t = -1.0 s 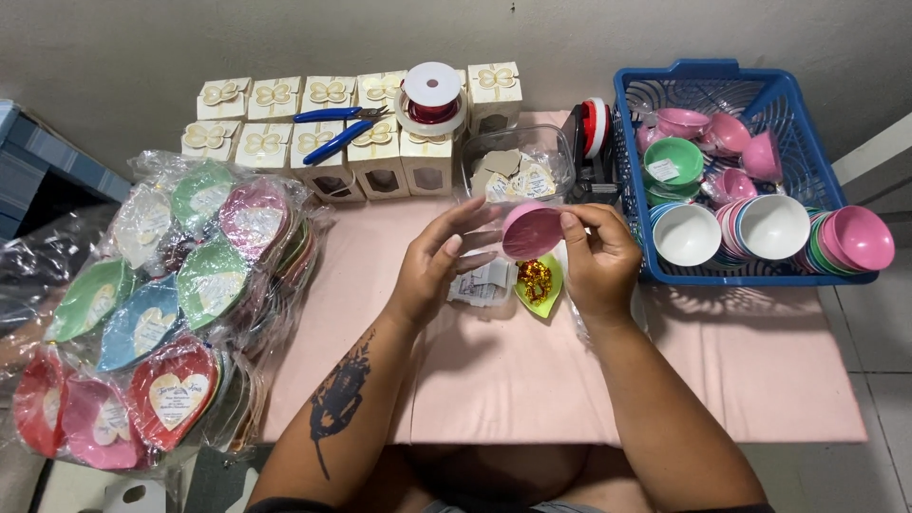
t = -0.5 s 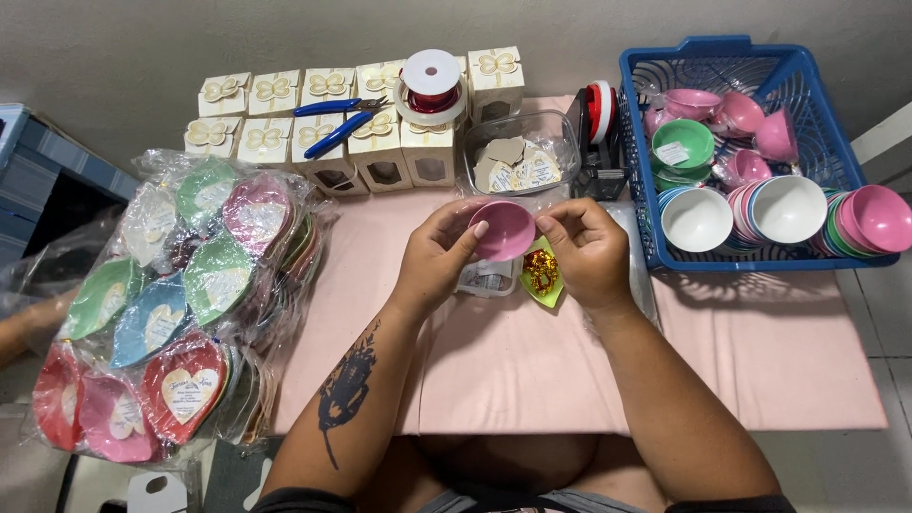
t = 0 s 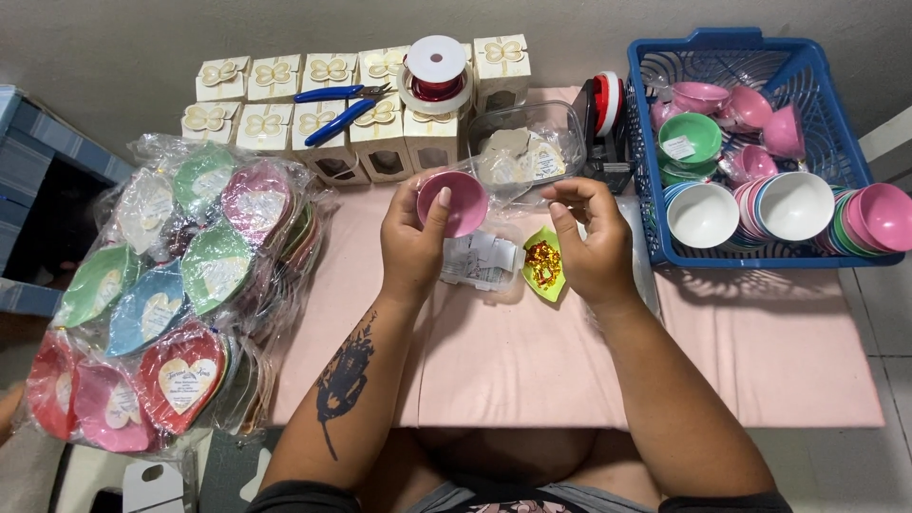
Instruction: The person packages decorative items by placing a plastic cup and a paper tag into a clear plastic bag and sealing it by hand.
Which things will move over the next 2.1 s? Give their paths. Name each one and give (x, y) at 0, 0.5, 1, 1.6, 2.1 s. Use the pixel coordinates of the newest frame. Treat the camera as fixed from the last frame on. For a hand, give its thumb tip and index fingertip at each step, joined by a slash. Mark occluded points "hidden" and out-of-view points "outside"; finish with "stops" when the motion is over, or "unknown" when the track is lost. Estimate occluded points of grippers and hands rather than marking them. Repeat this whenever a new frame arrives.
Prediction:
small pink plastic cup: (452, 204) (456, 207) (460, 208) (453, 208) (472, 220)
clear plastic bag: (496, 197) (493, 200) (496, 202) (494, 199) (522, 207)
small white paper tag: hidden hidden hidden (517, 219) (564, 195)
left hand: (440, 193)/(437, 171) (444, 198)/(442, 181) (448, 199)/(447, 183) (440, 199)/(436, 178) (463, 209)/(462, 192)
right hand: (556, 202)/(557, 187) (512, 253)/(492, 255) (494, 272)/(499, 268) (524, 227)/(524, 211) (582, 196)/(582, 190)

